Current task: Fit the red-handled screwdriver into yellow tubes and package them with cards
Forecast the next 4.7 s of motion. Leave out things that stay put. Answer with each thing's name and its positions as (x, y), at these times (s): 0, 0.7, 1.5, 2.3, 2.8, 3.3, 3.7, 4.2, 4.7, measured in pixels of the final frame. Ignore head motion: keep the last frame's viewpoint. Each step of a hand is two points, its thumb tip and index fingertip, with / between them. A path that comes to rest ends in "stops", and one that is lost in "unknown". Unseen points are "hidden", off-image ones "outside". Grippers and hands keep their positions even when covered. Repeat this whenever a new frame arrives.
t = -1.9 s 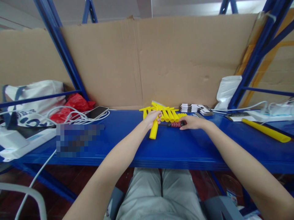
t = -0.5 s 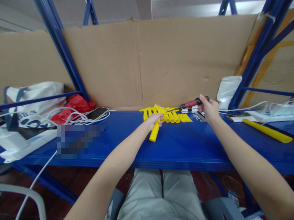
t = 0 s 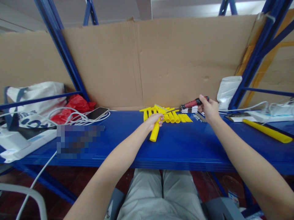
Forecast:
red-handled screwdriver: (188, 105) (188, 105) (182, 105) (180, 103) stops
yellow T-shaped scraper with tube handle: (157, 124) (157, 124) (154, 123) (153, 120) stops
left hand: (164, 116)/(162, 115) (164, 116)/(163, 115) (160, 116)/(159, 114) (158, 113)/(156, 112) stops
right hand: (199, 93)/(200, 101) (199, 94)/(200, 101) (191, 103)/(194, 100) (194, 99)/(194, 102) (195, 96)/(193, 98) (198, 95)/(199, 100) (197, 95)/(195, 98) (197, 96)/(198, 101) (198, 95)/(194, 98)

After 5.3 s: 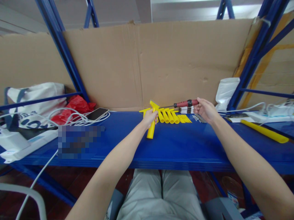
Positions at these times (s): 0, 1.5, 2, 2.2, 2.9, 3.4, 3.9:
red-handled screwdriver: (181, 105) (176, 98) (178, 102) (177, 101) (179, 103) (177, 102) (183, 106)
right hand: (196, 96)/(197, 102) (192, 88)/(191, 93) (195, 93)/(191, 96) (193, 93)/(191, 96) (194, 93)/(194, 99) (191, 97)/(190, 98) (196, 93)/(199, 100)

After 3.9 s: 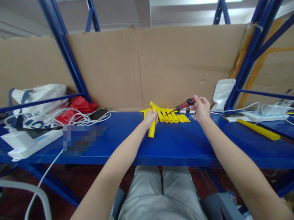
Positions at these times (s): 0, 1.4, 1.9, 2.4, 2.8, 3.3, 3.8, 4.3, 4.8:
red-handled screwdriver: (182, 106) (167, 123) stops
yellow T-shaped scraper with tube handle: (153, 120) (155, 123) (155, 122) (156, 121) (158, 121) (158, 121) (160, 121) (162, 121) (159, 120)
left hand: (158, 114)/(157, 113) (160, 119)/(161, 110) (160, 120)/(166, 114) (161, 119)/(165, 113) (162, 121)/(167, 115) (162, 121)/(166, 114) (165, 121)/(170, 115) (166, 121)/(171, 114) (164, 119)/(168, 112)
right hand: (194, 94)/(196, 100) (173, 123)/(175, 122) (185, 117)/(183, 118) unknown

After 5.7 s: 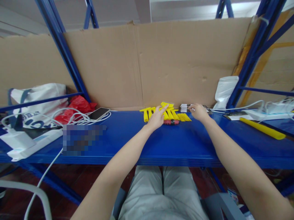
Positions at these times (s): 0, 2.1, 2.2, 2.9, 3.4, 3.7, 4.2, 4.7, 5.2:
red-handled screwdriver: (168, 122) (168, 122) (168, 122) (168, 122) (168, 122) (168, 122) (168, 122) (168, 123) (174, 114)
yellow T-shaped scraper with tube handle: (158, 117) (161, 120) (161, 120) (164, 123) (164, 124) (163, 124) (161, 120) (159, 120) (157, 119)
left hand: (162, 116)/(167, 106) (167, 115)/(163, 105) (167, 116)/(163, 106) (172, 122)/(172, 107) (171, 122)/(173, 108) (171, 122)/(173, 108) (168, 117)/(165, 105) (164, 116)/(160, 107) (161, 115)/(157, 107)
right hand: (190, 109)/(187, 110) (196, 116)/(196, 113) (197, 116)/(197, 113) (176, 110)/(176, 112) (175, 110)/(176, 111) (174, 110)/(176, 106) (175, 116)/(178, 117) (174, 125)/(176, 124) (181, 106)/(185, 107)

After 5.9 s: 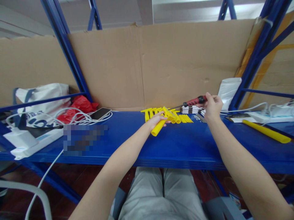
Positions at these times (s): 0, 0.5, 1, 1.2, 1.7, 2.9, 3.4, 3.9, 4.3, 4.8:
red-handled screwdriver: (191, 103) (190, 103) (186, 102) (184, 103) (186, 103) stops
left hand: (167, 119)/(165, 110) (168, 119)/(166, 110) (167, 119)/(165, 110) (166, 118)/(164, 110) (166, 119)/(164, 108) (164, 116)/(161, 104) stops
right hand: (208, 91)/(208, 97) (207, 91)/(208, 98) (200, 94)/(203, 96) (196, 96)/(199, 95) (199, 93)/(200, 96) (199, 92)/(200, 96) (201, 90)/(200, 97) stops

